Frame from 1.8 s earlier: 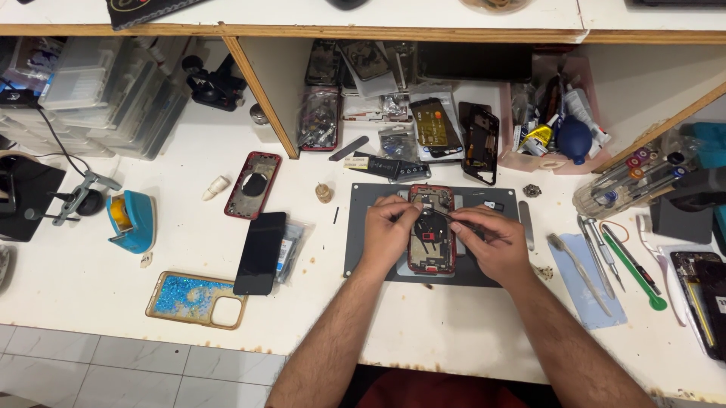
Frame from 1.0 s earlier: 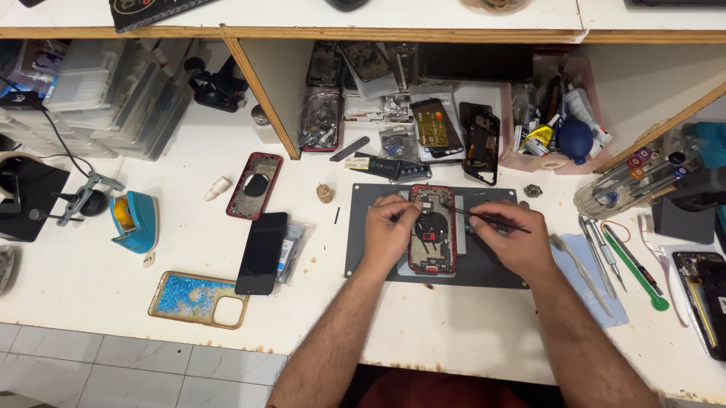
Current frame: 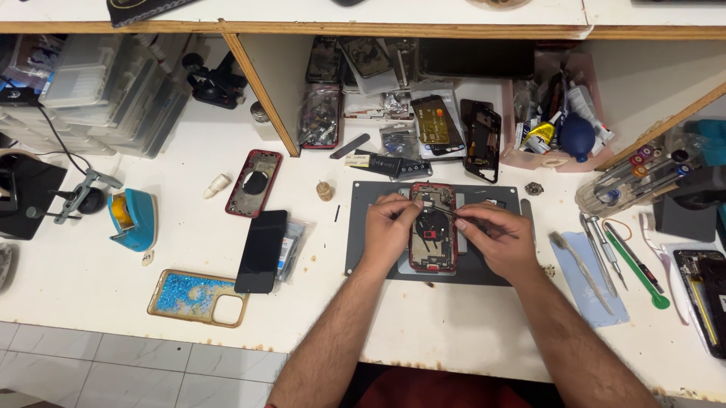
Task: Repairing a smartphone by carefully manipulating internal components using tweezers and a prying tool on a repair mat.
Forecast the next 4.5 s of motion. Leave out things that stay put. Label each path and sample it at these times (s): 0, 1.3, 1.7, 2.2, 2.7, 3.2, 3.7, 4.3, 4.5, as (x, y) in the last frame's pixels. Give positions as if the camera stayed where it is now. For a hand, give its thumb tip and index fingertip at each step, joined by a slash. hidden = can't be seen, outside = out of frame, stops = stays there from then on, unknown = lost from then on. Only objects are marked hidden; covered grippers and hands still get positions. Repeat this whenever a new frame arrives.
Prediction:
black tweezers: (474, 222) (488, 220) (487, 221) (490, 222) (492, 220) (492, 222) (476, 224) (490, 220) (491, 219)
left hand: (420, 203)/(425, 206) (380, 188)/(385, 188) (378, 211)/(378, 212) (398, 209)/(397, 204) (429, 241)/(429, 233) (420, 215)/(418, 208) (443, 218)/(443, 214) (427, 212)/(430, 209) (436, 221)/(436, 210)
right hand: (458, 223)/(460, 212) (470, 220)/(472, 211) (469, 218)/(472, 210) (471, 219)/(473, 211) (473, 218)/(476, 211) (473, 218)/(475, 212) (445, 231)/(456, 226) (458, 217)/(470, 220) (458, 219)/(471, 222)

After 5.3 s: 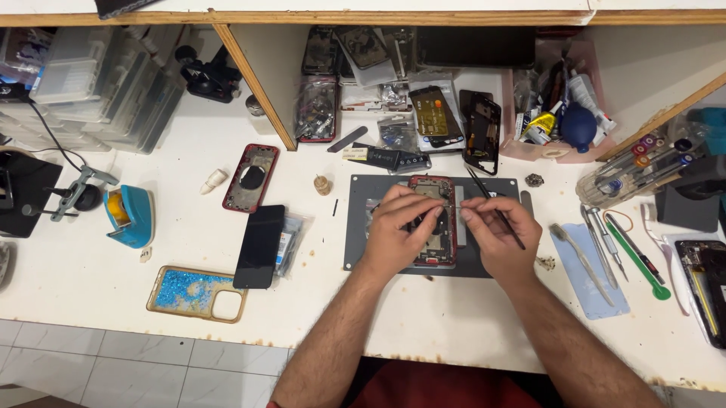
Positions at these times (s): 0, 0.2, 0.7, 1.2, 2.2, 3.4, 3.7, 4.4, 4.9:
black tweezers: (496, 209) (496, 208) (496, 207) (495, 210) (483, 219) (493, 206) (491, 217) (463, 207) (446, 209)
thin black strip: (425, 239) (425, 239) (425, 239) (425, 239) (425, 239) (425, 239) (425, 239) (425, 239) (434, 226)
thin black strip: (453, 207) (452, 208) (452, 206) (452, 206) (449, 211) (400, 173) hidden hidden hidden
left hand: (441, 206)/(446, 200) (443, 208)/(446, 202) (441, 209)/(443, 206) (439, 207)/(442, 206) (437, 212)/(440, 211) (389, 182)/(392, 176) (390, 183)/(392, 177) (391, 187)/(392, 183) (393, 190)/(395, 186)
right hand: (463, 214)/(478, 211) (464, 212)/(477, 210) (465, 210)/(478, 208) (458, 211)/(472, 209) (468, 218)/(460, 217) (486, 198)/(470, 200) (476, 203)/(460, 207) (444, 231)/(456, 232) (426, 236)/(441, 239)

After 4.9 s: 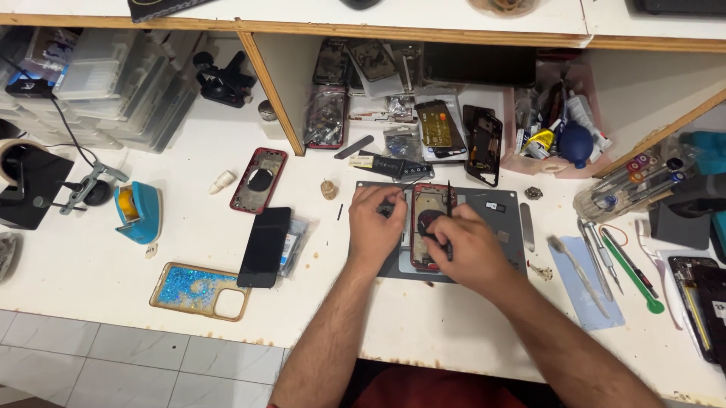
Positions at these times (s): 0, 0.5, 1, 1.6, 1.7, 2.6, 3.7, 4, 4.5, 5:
black tweezers: (449, 215) (442, 210) (487, 195) (497, 193) (498, 193) (491, 197) (510, 189) (511, 195) (506, 197) (483, 190)
thin black strip: (438, 231) (447, 218) (456, 204) (464, 202) (464, 201) (447, 201) (393, 184) (401, 182) hidden hidden
left hand: (399, 195)/(401, 191) (399, 194)/(400, 190) (402, 195)/(403, 191) (404, 195)/(405, 191) (404, 196)/(406, 190) (434, 214)/(439, 208) (392, 191)/(392, 186) (390, 202)/(390, 197) (374, 231)/(369, 225) (384, 232)/(379, 236)
right hand: (429, 242)/(444, 245) (420, 236)/(431, 233) (460, 203)/(491, 201) (468, 199)/(497, 201) (468, 200)/(498, 200) (454, 205)/(485, 207) (475, 204)/(495, 212) (475, 203)/(492, 216) (469, 205)/(482, 212) (457, 194)/(473, 201)

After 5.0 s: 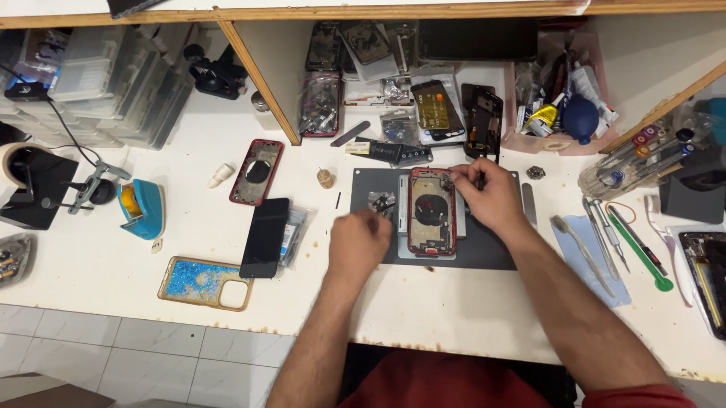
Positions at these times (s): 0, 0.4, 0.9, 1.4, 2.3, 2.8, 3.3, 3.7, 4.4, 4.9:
red phone housing with black charging coil: (432, 211) (434, 213) (450, 195) (452, 203) (429, 197) (354, 199) (315, 208) (354, 205) (398, 208) (360, 202)
black tweezers: (481, 172) (488, 165) hidden hidden (455, 182) (449, 172) (366, 186) (398, 177) (404, 180) (428, 176)
left hand: (381, 220)/(377, 224) (413, 250)/(419, 255) (422, 241)/(430, 227) (427, 249)/(432, 223) (410, 230)/(415, 213) (340, 232)/(342, 214) (307, 241)/(308, 224) (340, 236)/(343, 218) (380, 239)/(384, 221) (348, 230)/(353, 215)
right hand: (455, 177)/(471, 184) (457, 173)/(479, 177) (478, 135)/(514, 142) (476, 143)/(510, 149) (431, 199)/(453, 204) (416, 178)/(440, 185) (375, 215)/(382, 214) (378, 201)/(398, 205) (393, 211)/(411, 212) (428, 204)/(434, 202)

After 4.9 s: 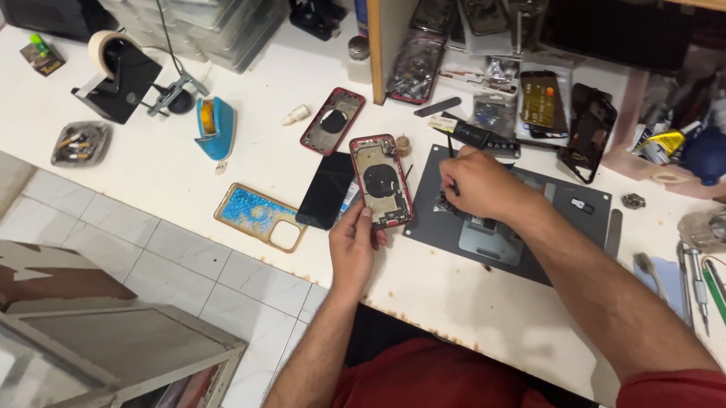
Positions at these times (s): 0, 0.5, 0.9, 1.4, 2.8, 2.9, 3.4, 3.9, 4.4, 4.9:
red phone housing with black charging coil: (381, 182) (411, 174) (467, 176) (476, 180) (471, 176) (470, 177) (477, 177) (474, 177) (458, 177) (450, 172)
black tweezers: (453, 162) (505, 153) (547, 180) (545, 167) (542, 179) (539, 183) (539, 184) (536, 176) (571, 170) (542, 210)
left hand: (367, 210)/(372, 195) (392, 205)/(397, 187) (439, 215)/(446, 194) (448, 223)/(456, 199) (481, 230)/(441, 174) (500, 228)/(439, 164) (488, 231)/(444, 155) (444, 227)/(448, 172) (438, 210)/(435, 177) (432, 208)/(427, 174)
right hand: (450, 190)/(457, 189) (466, 163)/(498, 169) (504, 177)/(537, 185) (511, 180)/(546, 190) (505, 182)/(535, 198) (501, 186)/(530, 200) (505, 188)/(528, 201) (503, 178)/(527, 193) (627, 184)/(569, 140) (523, 208)/(501, 185)

